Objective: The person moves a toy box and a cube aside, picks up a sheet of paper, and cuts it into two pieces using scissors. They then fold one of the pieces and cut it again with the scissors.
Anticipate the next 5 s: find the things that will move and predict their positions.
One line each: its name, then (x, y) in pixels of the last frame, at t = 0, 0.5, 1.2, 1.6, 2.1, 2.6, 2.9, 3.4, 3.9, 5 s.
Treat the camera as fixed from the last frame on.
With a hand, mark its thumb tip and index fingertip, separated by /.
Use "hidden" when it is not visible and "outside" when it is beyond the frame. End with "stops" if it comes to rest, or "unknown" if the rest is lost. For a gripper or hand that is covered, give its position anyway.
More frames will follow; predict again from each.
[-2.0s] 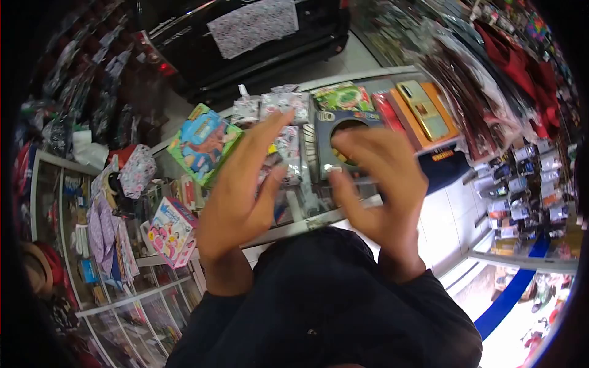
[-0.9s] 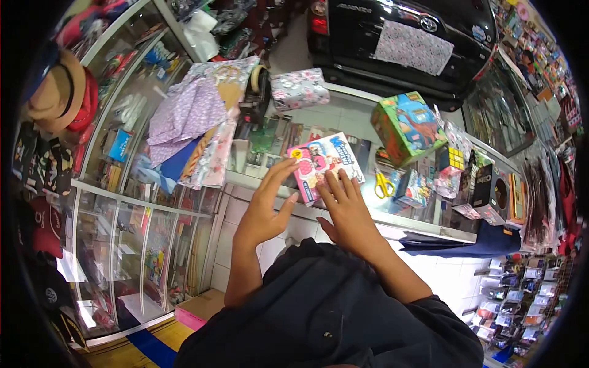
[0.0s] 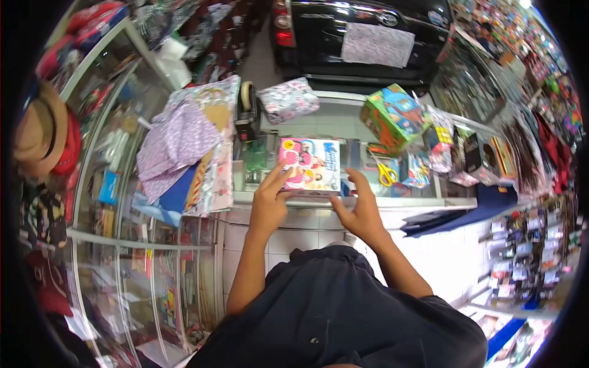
pink toy box: (310, 166) (331, 155) (337, 157) (337, 158) (343, 158) (347, 159) (354, 157) (411, 102) (407, 108) (407, 107)
yellow-handled scissors: (385, 172) (381, 170) (375, 169) (389, 166) (346, 159) (352, 159) (361, 161) (419, 101) (414, 104) (412, 104)
left hand: (281, 193)/(292, 167) (319, 179)/(304, 148) (314, 183)/(310, 156) (315, 183)/(312, 159) (328, 196)/(320, 165) (320, 196)/(319, 160) (314, 189)/(307, 155) (318, 190)/(317, 160) (320, 176)/(315, 150) (276, 169)/(265, 139)
right hand: (334, 198)/(348, 169) (380, 186)/(386, 176) (369, 179)/(376, 179) (384, 173)/(389, 174) (342, 176)/(349, 163) (331, 189)/(348, 153) (342, 193)/(360, 153) (393, 121)/(418, 94) (395, 128)/(420, 98) (298, 121)/(306, 91)

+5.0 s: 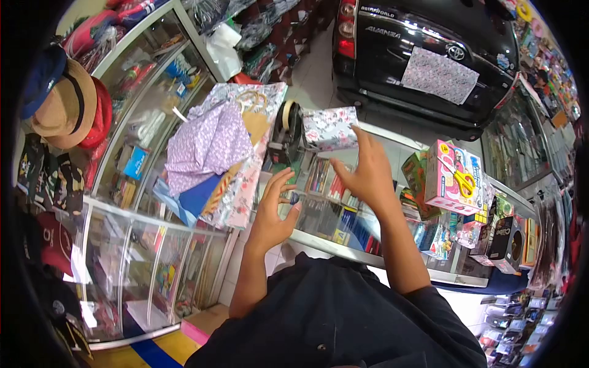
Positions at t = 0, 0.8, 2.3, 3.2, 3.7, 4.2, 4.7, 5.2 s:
purple floral paper sheet with white back: (187, 172) (187, 172) (179, 160) (208, 159) (212, 185) (173, 193) (171, 128) (188, 135)
purple floral wrapped packages: (214, 136) (214, 136) (216, 119) (224, 73) (223, 115) (223, 116) (244, 150) (245, 145)
grey floral wrapped gift box: (329, 128) (315, 130) (345, 137) stops
left hand: (298, 208)/(294, 174) (210, 184)/(203, 151) (216, 191)/(190, 158) (203, 198)/(212, 193) (188, 211)/(204, 209) (137, 202)/(140, 193) (141, 155)/(144, 146) (160, 154)/(161, 148)
right hand: (334, 164)/(351, 132) (279, 118)/(308, 97) (220, 120)/(252, 111) (223, 81)/(278, 82) (222, 109)/(263, 117) (225, 110)/(267, 116) (225, 125)/(264, 116) (230, 123)/(256, 116)

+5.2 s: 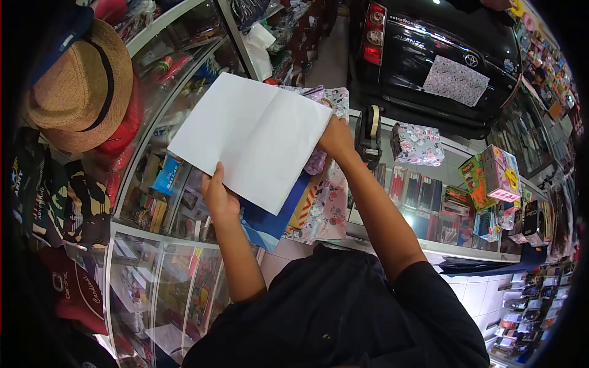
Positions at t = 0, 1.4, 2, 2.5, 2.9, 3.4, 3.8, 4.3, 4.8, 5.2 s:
purple floral paper sheet with white back: (250, 140) (391, 209) (427, 217) (422, 212) (423, 211) (422, 211) (420, 205) stops
purple floral wrapped packages: (316, 152) (292, 128) stops
left hand: (220, 162)/(215, 154) (308, 200)/(316, 176) (415, 230)/(427, 215) (420, 221)/(428, 201) (420, 221)/(429, 201) (430, 201)/(438, 175) (429, 205)/(434, 174) (427, 219)/(430, 190) (436, 218)/(438, 191) unknown
right hand: (303, 127)/(325, 121) (443, 215)/(437, 220) (460, 228)/(474, 222) (463, 217)/(475, 199) (465, 212)/(465, 180) (423, 238)/(431, 202) (424, 234)/(432, 199) (428, 228)/(433, 194) (470, 221)/(479, 203) (510, 199)/(530, 183)

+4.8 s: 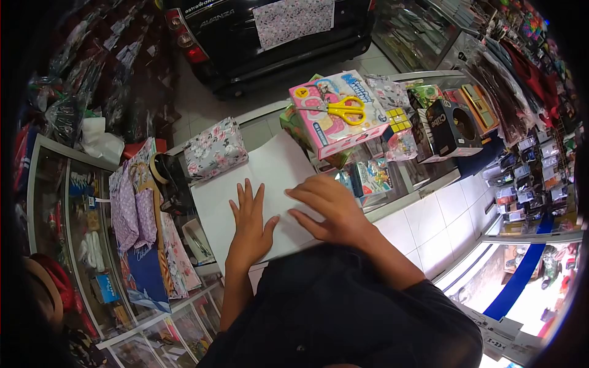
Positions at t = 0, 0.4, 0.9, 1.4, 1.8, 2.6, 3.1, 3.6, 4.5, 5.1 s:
pink toy box: (338, 112) (338, 112) (334, 110) (347, 107) (410, 85) (346, 100) stops
yellow-handled scissors: (341, 109) (341, 109) (335, 108) (347, 106) (423, 85) (344, 101) (343, 102) stops
right hand: (295, 217)/(290, 193) (353, 149)/(383, 102) (318, 158)/(348, 108) (334, 147)/(363, 107) (401, 114)/(437, 94) (337, 140)/(360, 102) (357, 123)/(366, 99) (458, 146)/(491, 138) (432, 144)/(468, 127) (441, 150)/(484, 136)

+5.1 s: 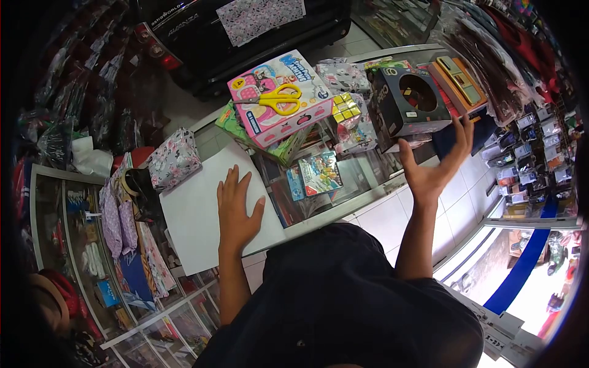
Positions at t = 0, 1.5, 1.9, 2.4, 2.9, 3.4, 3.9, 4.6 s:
yellow-handled scissors: (275, 98) (277, 90) (354, 127) (296, 217) (259, 216) (271, 232) (262, 276) (272, 258)
purple floral paper sheet with white back: (219, 211) (219, 211) (219, 211) (223, 220) (214, 230) (216, 222) (209, 238) (215, 231)
left hand: (260, 200)/(248, 174) (260, 200)/(247, 175) (261, 202)/(247, 174) (263, 214)/(252, 185) (227, 252)/(214, 222) (243, 274)/(226, 231) (240, 267)/(232, 236) (231, 243)/(230, 224)
right hand: (399, 138)/(455, 115) (293, 97)/(297, 90) (344, 163)/(324, 156) (278, 247)/(280, 239) (243, 232)/(245, 228) (248, 251)/(257, 252) (243, 293)/(252, 296) (245, 277)/(255, 267)

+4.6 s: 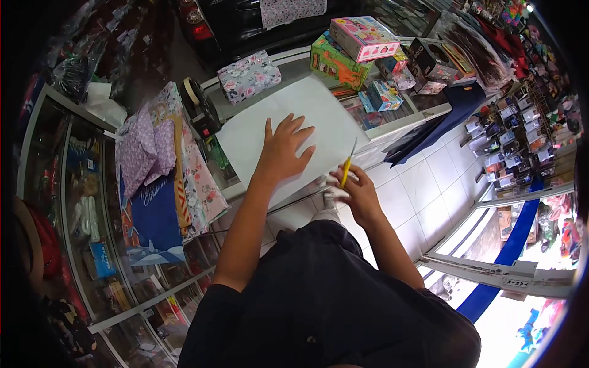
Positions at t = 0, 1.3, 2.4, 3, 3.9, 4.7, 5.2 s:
yellow-handled scissors: (348, 166) (343, 196) (374, 185) (339, 149) (258, 58) (308, 121) (340, 103)
purple floral paper sheet with white back: (290, 140) (289, 136) (295, 129) (300, 124) (290, 123) (285, 124) (292, 119)
left hand: (311, 147)/(311, 128) (308, 181)/(311, 167) (317, 174)/(316, 145) (314, 169)/(317, 143) (314, 152)/(314, 143) (314, 158)/(308, 141) (320, 172)/(318, 139)
right hand: (335, 171)/(336, 171) (339, 199)/(343, 213) (363, 204)/(367, 187) (339, 171)/(347, 149) (253, 70)/(269, 62) (315, 134)/(318, 113) (333, 116)/(342, 99)

